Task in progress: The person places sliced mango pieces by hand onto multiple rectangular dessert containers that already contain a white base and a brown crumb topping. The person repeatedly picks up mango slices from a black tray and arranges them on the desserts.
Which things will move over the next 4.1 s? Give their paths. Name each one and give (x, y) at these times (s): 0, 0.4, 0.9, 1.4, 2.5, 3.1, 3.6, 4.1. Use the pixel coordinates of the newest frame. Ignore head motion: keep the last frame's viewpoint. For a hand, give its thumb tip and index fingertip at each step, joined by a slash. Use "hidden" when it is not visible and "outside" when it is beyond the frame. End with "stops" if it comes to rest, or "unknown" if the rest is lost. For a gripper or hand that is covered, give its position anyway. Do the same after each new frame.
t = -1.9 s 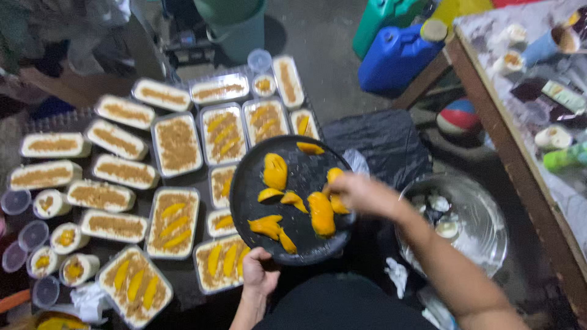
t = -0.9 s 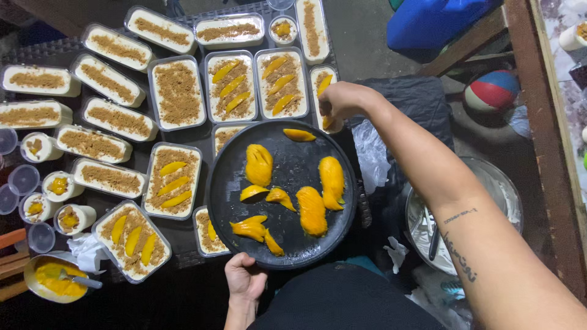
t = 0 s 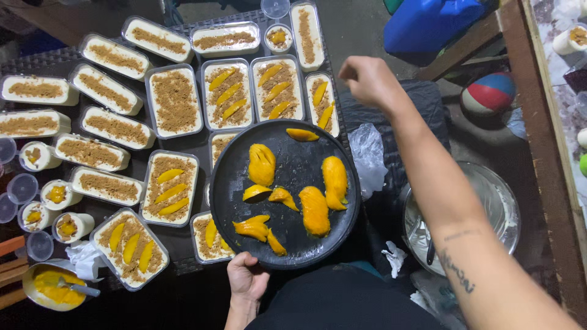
round black tray: (285, 194) (311, 160) (331, 155) (336, 163) (338, 176) stops
pre-sliced mango chunk: (261, 164) (282, 136) (306, 128) (314, 142) (314, 151) stops
left hand: (253, 259)/(257, 245) (282, 225)/(288, 212) (300, 223)/(295, 223) (301, 234)/(293, 234) (300, 242)/(303, 211) (300, 239)/(304, 223) (300, 241)/(303, 225) (298, 242)/(295, 234)
right hand: (349, 78)/(341, 73) (323, 199)/(319, 189) (321, 189)/(316, 180) (330, 140)/(326, 135) (333, 147)/(336, 138) (339, 148)/(338, 138) (335, 148)/(333, 145) (336, 145)/(338, 137)

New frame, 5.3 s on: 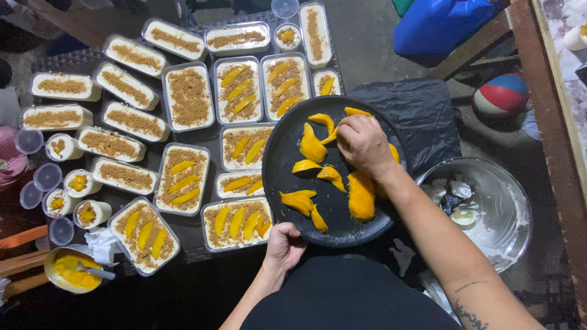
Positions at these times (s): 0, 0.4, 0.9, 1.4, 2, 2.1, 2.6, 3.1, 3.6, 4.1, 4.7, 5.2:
round black tray: (336, 171) (333, 172) (335, 174) (335, 179) (341, 173) (342, 174) (329, 152) (317, 147) (322, 149) (323, 152) (324, 148) (323, 145)
mango slice: (330, 138) (325, 137) (324, 139) (323, 139) (350, 120) (353, 120) (343, 65) (324, 5) (317, 14) (311, 20) stops
mango slice: hidden hidden hidden hidden (342, 136) (343, 136) (323, 120) (315, 115) (319, 116) (320, 119) (316, 103) (317, 121)
pre-sliced mango chunk: (312, 145) (309, 146) (311, 148) (313, 149) (318, 143) (319, 144) (303, 126) (294, 120) (300, 122) stops
left hand: (297, 232)/(303, 216) (296, 232)/(299, 221) (295, 234)/(295, 227) (297, 234)/(304, 217) (305, 228)/(307, 222) (307, 229)/(311, 223) (297, 208)/(301, 197) (280, 201)/(290, 179) (281, 201)/(294, 178) (281, 202)/(294, 181) (288, 207)/(297, 189) (290, 206)/(298, 186)
right hand: (338, 137)/(340, 133) (333, 143)/(337, 135) (333, 143)/(335, 136) (329, 140)/(326, 129) (345, 124)/(342, 118) (347, 125)/(344, 120) (349, 76)/(345, 69) (339, 18)/(327, 18) (327, 26)/(326, 20) (335, 13)/(330, 9) (322, 110)/(321, 94) (325, 138)/(321, 118)

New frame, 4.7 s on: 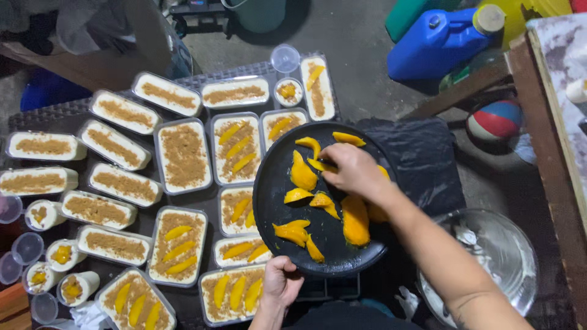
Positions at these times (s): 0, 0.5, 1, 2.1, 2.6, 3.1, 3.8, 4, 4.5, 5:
round black tray: (326, 200) (325, 200) (332, 205) (339, 210) (341, 211) (339, 213) (340, 217) (340, 217) (339, 209) (342, 209)
mango slice: (318, 165) (320, 183) (327, 183) hidden hidden hidden hidden hidden hidden hidden
mango slice: hidden hidden hidden hidden hidden hidden hidden hidden (321, 187) (335, 179)
pre-sliced mango chunk: (303, 173) (300, 176) (309, 180) (318, 185) (313, 182) (310, 192) (311, 200) (311, 200) hidden hidden
left hand: (292, 266)/(299, 245) (295, 268)/(301, 244) (298, 274)/(301, 242) (305, 277)/(307, 246) (303, 277)/(306, 247) (302, 277)/(306, 245) (302, 276)/(306, 245) (302, 277)/(307, 245) (302, 273)/(306, 243) (303, 272)/(306, 242)
right hand: (325, 171)/(323, 156) (329, 200)/(324, 181) (337, 178)/(333, 169) (324, 186)/(326, 172) (308, 188)/(314, 169) (312, 203)/(313, 183) (317, 211)/(315, 192) (318, 212)/(315, 192) (321, 197)/(318, 181) (330, 189)/(324, 176)

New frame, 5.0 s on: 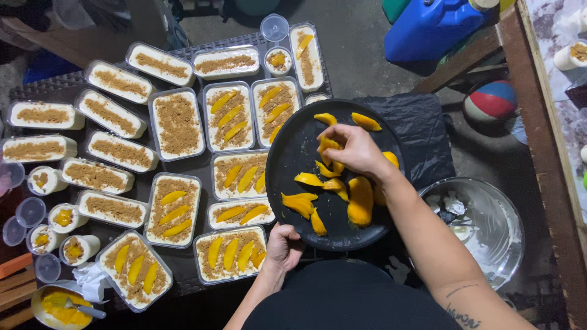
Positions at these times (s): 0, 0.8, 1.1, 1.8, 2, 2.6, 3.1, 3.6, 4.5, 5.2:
round black tray: (336, 175) (333, 173) (331, 173) (330, 171) (328, 170) (320, 173) (320, 174) (318, 176) (320, 184) (283, 204)
mango slice: hidden hidden hidden (324, 142) (321, 142) (312, 145) (310, 146) (309, 148) (311, 161) (276, 179)
mango slice: (329, 143) (330, 143) (324, 144) (328, 149) (324, 146) (330, 61) (319, 68) (309, 66) stops
mango slice: hidden hidden hidden hidden hidden hidden hidden hidden (320, 167) (260, 225)
left hand: (296, 235)/(300, 207) (296, 234)/(300, 204) (295, 234)/(299, 205) (295, 233)/(300, 205) (293, 231)/(298, 207) (287, 230)/(292, 218) (287, 233)/(294, 212) (284, 235)/(293, 215) (297, 256)/(289, 257) (249, 278)/(245, 271)
right hand: (324, 152)/(318, 140) (333, 148)/(328, 144) (337, 152)/(331, 146) (337, 154)/(343, 141) (336, 149)/(337, 140) (344, 62)/(338, 56) (326, 65)/(321, 60) (336, 50)/(330, 48) (322, 165)/(324, 153) (289, 208)/(282, 200)

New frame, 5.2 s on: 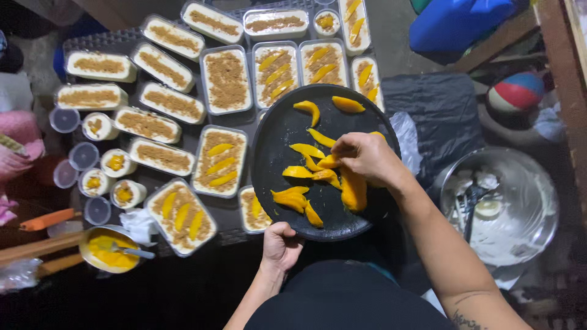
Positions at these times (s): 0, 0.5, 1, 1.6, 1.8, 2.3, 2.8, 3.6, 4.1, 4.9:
round black tray: (327, 162) (307, 166) (302, 150) (295, 139) (292, 143) (290, 146) (293, 148) (295, 143) (294, 148) (290, 150)
mango slice: (321, 138) (301, 140) (291, 122) (288, 115) (286, 118) (281, 121) (284, 121) (285, 119) (285, 123) (283, 124)
mango slice: (330, 160) (291, 154) (278, 119) (261, 25) outside (250, 15) (257, 17) stops
mango slice: hidden hidden hidden (296, 124) (295, 126) (289, 127) (292, 128) (280, 131) (287, 125) (306, 21)
mango slice: hidden hidden hidden (301, 135) (300, 139) (295, 139) (298, 141) (296, 144) (295, 147) (294, 142)
left hand: (292, 231)/(288, 224) (269, 228)/(265, 226) (269, 214)/(264, 213) (270, 201)/(274, 187) (270, 206)/(275, 191) (266, 205)/(270, 182) (268, 208)/(272, 185) (262, 210)/(272, 190) (262, 214)/(270, 197) (265, 210)/(269, 197)
right hand: (342, 159)/(335, 150) (314, 154)/(308, 146) (299, 135)/(295, 124) (296, 43)/(290, 41) (285, 1)/outside (270, 23)/(267, 23) (281, 11)/(282, 9) (300, 144)/(292, 133) (296, 139)/(289, 129) (318, 23)/(314, 16)

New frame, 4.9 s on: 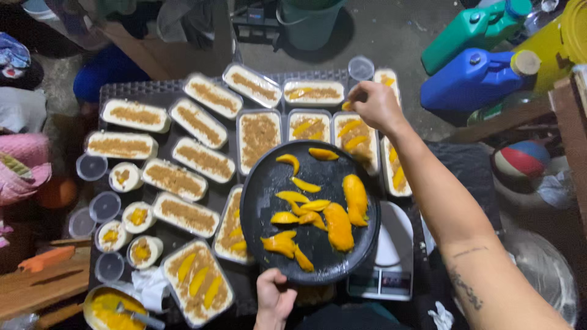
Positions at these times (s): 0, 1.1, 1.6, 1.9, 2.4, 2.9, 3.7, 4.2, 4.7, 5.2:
round black tray: (311, 213) (311, 214) (312, 207) (312, 219) (309, 235) (312, 227) (317, 220) (316, 220) (317, 215) (317, 210)
mango slice: (306, 185) (305, 186) (306, 182) (304, 194) (299, 208) (296, 196) (303, 190) (312, 193) (307, 186) (310, 186)
mango slice: (348, 105) (321, 97) stops
mango slice: (316, 205) (315, 207) (315, 205) (306, 222) (301, 241) (294, 230) (296, 222) (294, 226) (298, 222) (300, 222)
left hand: (282, 275)/(286, 261) (282, 279)/(287, 251) (281, 276)/(289, 257) (277, 291)/(286, 273) (271, 308)/(274, 298) (274, 301)/(264, 306) (283, 291)/(284, 284) (286, 287)/(282, 283) (284, 282)/(285, 273) (282, 282)/(289, 266)
right hand: (355, 103)/(352, 96) (335, 89)/(332, 85) (325, 170)/(320, 164) (317, 227)/(314, 218) (312, 245)/(309, 235) (296, 232)/(291, 220) (303, 234)/(293, 217) (296, 230)/(290, 219) (301, 234)/(295, 216) (311, 233)/(305, 222)

